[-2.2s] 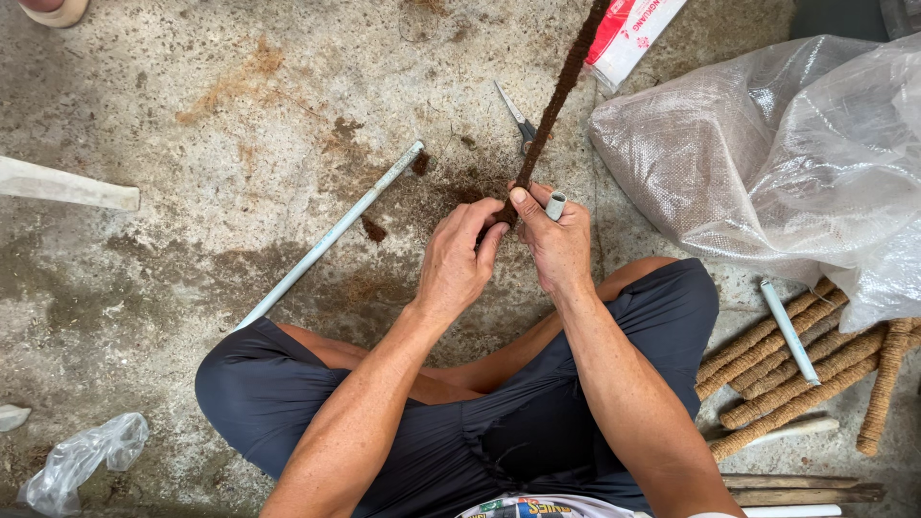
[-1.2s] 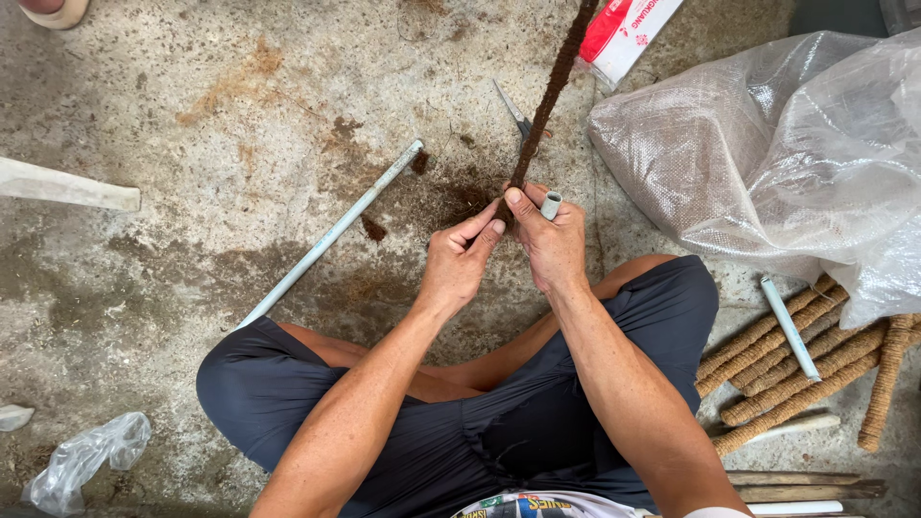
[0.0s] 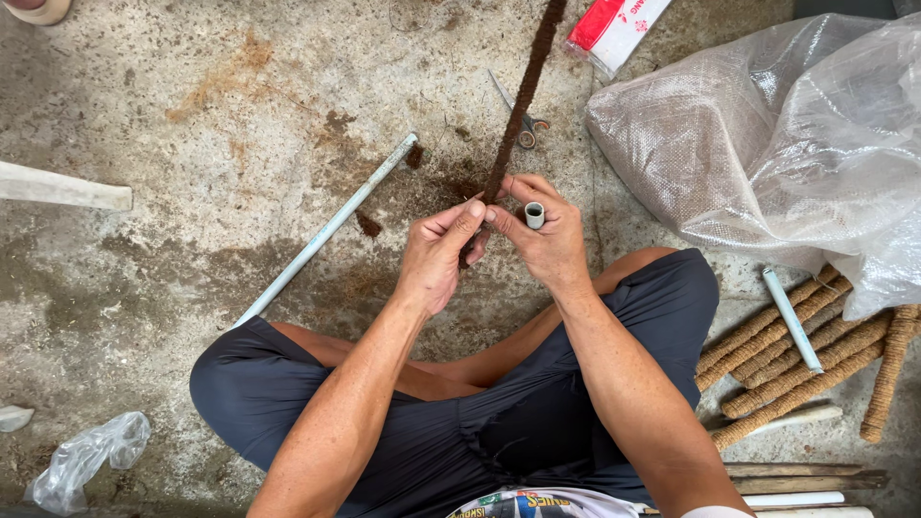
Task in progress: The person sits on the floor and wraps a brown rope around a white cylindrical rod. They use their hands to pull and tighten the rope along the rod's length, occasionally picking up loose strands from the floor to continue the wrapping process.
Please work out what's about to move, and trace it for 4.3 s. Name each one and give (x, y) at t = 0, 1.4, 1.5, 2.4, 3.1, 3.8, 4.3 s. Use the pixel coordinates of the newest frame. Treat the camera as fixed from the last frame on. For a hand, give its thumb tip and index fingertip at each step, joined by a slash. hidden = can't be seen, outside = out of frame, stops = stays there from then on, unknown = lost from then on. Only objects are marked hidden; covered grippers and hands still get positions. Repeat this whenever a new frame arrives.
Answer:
brown fiber-wrapped stick: (521, 107) (551, 111) (551, 111) (560, 114) (564, 113) (568, 113) (575, 110)
short gray pipe spool: (534, 216) (545, 208) (544, 205) (553, 199) (556, 200) stops
left hand: (478, 211)/(493, 205) (469, 209)/(491, 208) (468, 207)/(489, 204) (481, 227)/(481, 212) (480, 229)/(483, 206) (471, 220)/(469, 205) (474, 223)/(463, 216)
right hand: (486, 215)/(498, 180) (501, 205)/(492, 203) (502, 201)/(494, 202) (515, 193)/(502, 195) (519, 192)/(508, 200) stops

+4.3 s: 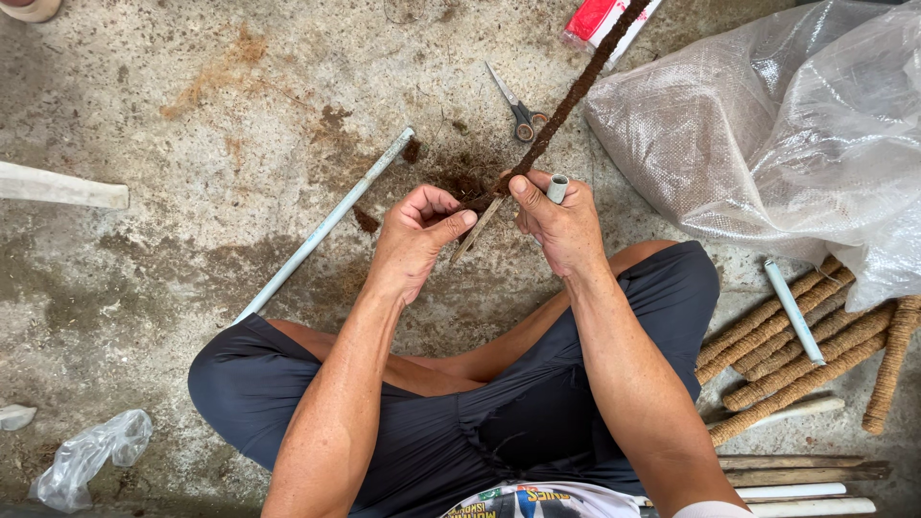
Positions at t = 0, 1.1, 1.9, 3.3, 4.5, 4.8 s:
brown fiber-wrapped stick: (571, 99) (592, 96) (598, 92) (534, 108) stops
short gray pipe spool: (557, 189) (564, 189) (568, 186) (536, 204) (542, 199) (542, 197)
left hand: (471, 216)/(460, 210) (468, 219)/(466, 202) (442, 232)/(440, 213) (477, 211)/(478, 205) (476, 224)/(476, 205) (481, 224)/(478, 202)
right hand: (518, 179)/(509, 189) (526, 175)/(533, 198) (529, 172)/(531, 193) (494, 203)/(484, 201) (501, 195)/(491, 188) (501, 195)/(491, 188)

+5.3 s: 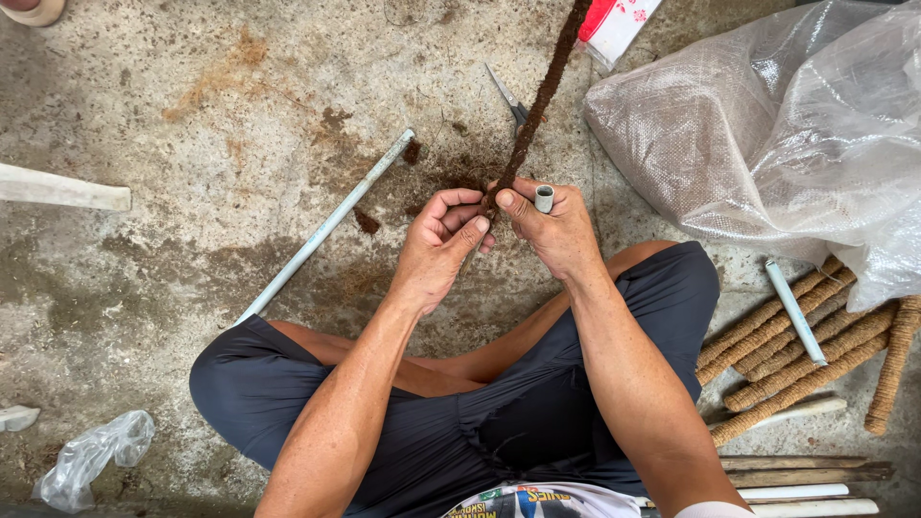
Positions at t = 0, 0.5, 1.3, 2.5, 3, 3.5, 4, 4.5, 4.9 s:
brown fiber-wrapped stick: (537, 109) (546, 109) (545, 105) (461, 90) (475, 89) (535, 100) (590, 207) (705, 484) (729, 236)
short gray pipe spool: (544, 200) (542, 198) (532, 202) (542, 207) (531, 231) (528, 245) (539, 290) (635, 342) (622, 289)
left hand: (484, 221)/(484, 196) (485, 220)/(484, 193) (482, 211)/(481, 201) (429, 189)/(433, 174) (437, 188)/(434, 166) (457, 197)/(455, 176) (482, 251)/(495, 238) (525, 415)/(549, 406) (513, 313)/(525, 287)
right hand: (503, 196)/(492, 188) (502, 193)/(495, 197) (494, 196)/(497, 218) (499, 201)/(488, 200) (485, 222)/(482, 218) (479, 237)/(479, 240) (548, 272)/(523, 250) (611, 351)/(581, 337) (570, 291)/(559, 285)

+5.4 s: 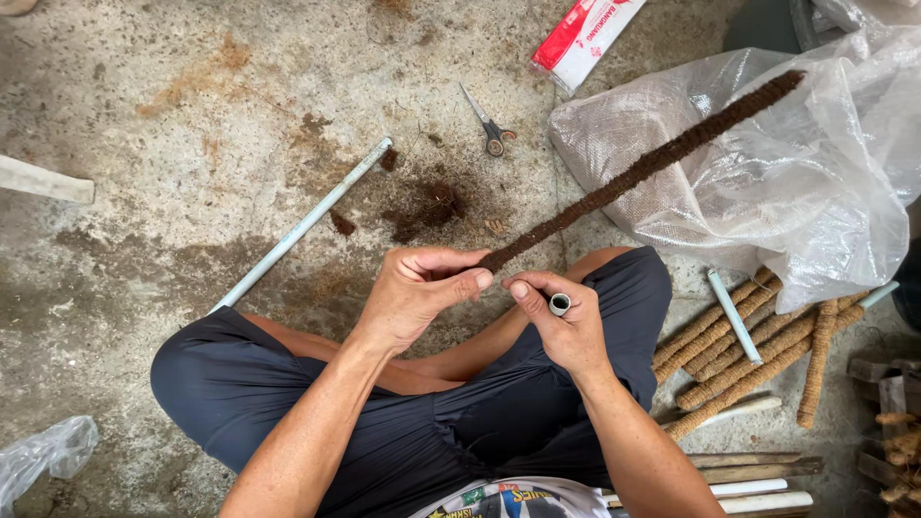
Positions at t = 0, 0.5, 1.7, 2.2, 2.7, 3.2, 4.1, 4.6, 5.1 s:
brown fiber-wrapped stick: (633, 176) (588, 204) (659, 236) (590, 184) (587, 216) (555, 192) (508, 171) (564, 240) (594, 403)
short gray pipe spool: (560, 305) (528, 351) (559, 298) (531, 301) (538, 301) (535, 308) (501, 371) (508, 423) (556, 270)
left hand: (482, 281)/(484, 257) (481, 279)/(483, 257) (475, 306)/(484, 304) (470, 294)/(472, 277) (475, 291)/(480, 276) (469, 277)/(475, 261) (441, 255)/(438, 241) (468, 289)/(480, 285) (482, 368)/(492, 367)
right hand: (516, 289)/(508, 280) (511, 328)/(499, 296) (515, 298)/(509, 294) (492, 288)/(494, 272) (496, 280)/(496, 278) (497, 281)/(493, 265) (466, 356)/(503, 370) (497, 378)/(513, 386) (524, 286)/(567, 280)

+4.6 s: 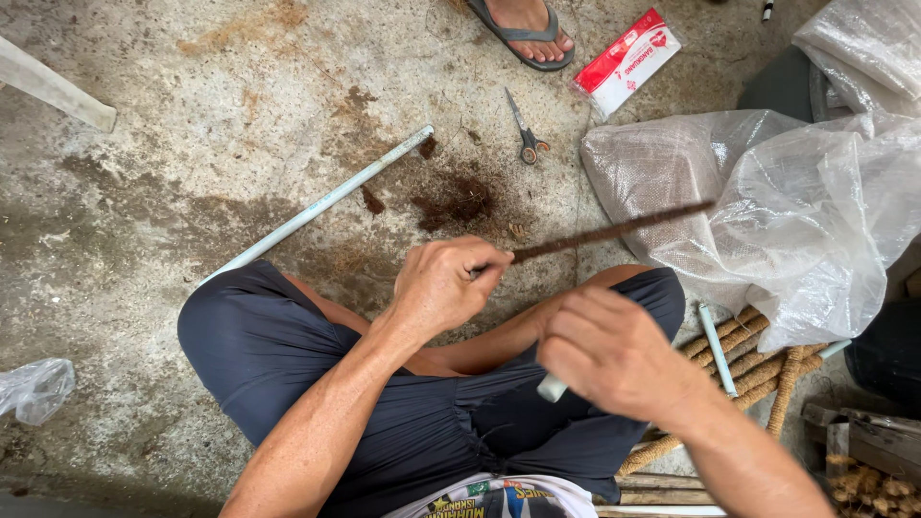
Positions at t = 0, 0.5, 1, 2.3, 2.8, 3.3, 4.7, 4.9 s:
brown fiber-wrapped stick: (597, 235) (610, 383) (662, 206) (581, 151) (597, 235) (684, 323) (653, 255) (664, 182)
short gray pipe spool: (553, 386) (596, 257) (579, 268) (541, 326) (541, 339) (587, 252) (573, 260) (575, 283)
left hand: (496, 268)/(508, 266) (504, 343)/(514, 343) (512, 296)/(509, 264) (490, 232)/(491, 219) (496, 275)/(500, 266) (509, 301)/(516, 295) (512, 286)/(513, 278) (512, 256)/(514, 244)
right hand: (541, 346)/(564, 351) (563, 268)/(605, 268) (548, 272)/(562, 285) (508, 315)/(533, 330) (534, 311)/(553, 307) (554, 269)/(586, 268) (550, 279)/(563, 290) (538, 279)/(552, 292)

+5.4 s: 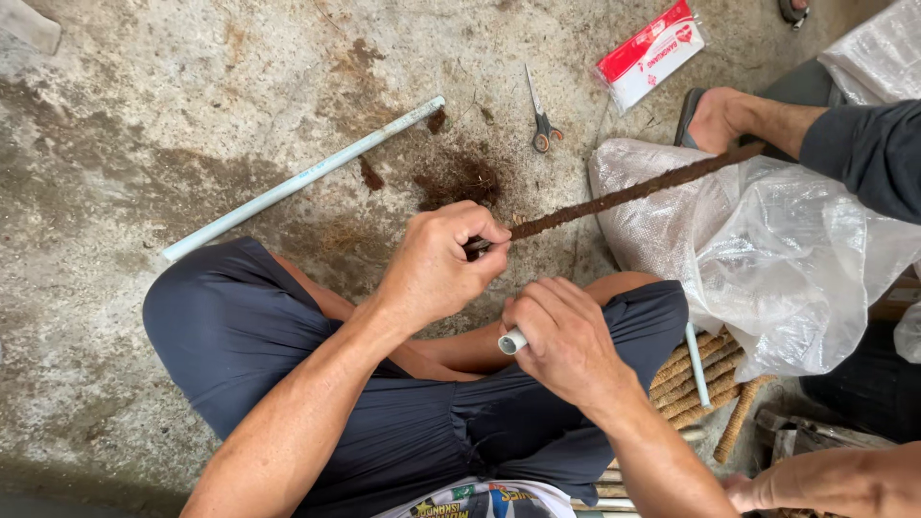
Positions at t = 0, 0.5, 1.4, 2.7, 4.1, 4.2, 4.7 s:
brown fiber-wrapped stick: (619, 197) (587, 361) (606, 149) (627, 127) (654, 116) stops
short gray pipe spool: (512, 341) (564, 280) (513, 330) (575, 232) (571, 234) (570, 235) (568, 249)
left hand: (508, 246)/(504, 241) (493, 336)/(492, 333) (498, 229)/(495, 224) (479, 211)/(488, 216) (503, 234)/(506, 219) (505, 233)/(505, 222) (497, 227)/(499, 221)
right hand: (503, 320)/(517, 322) (534, 302)/(565, 289) (488, 306)/(516, 314) (541, 216)/(534, 212) (530, 211)/(522, 226) (528, 212)/(523, 229) (516, 239)/(523, 224)

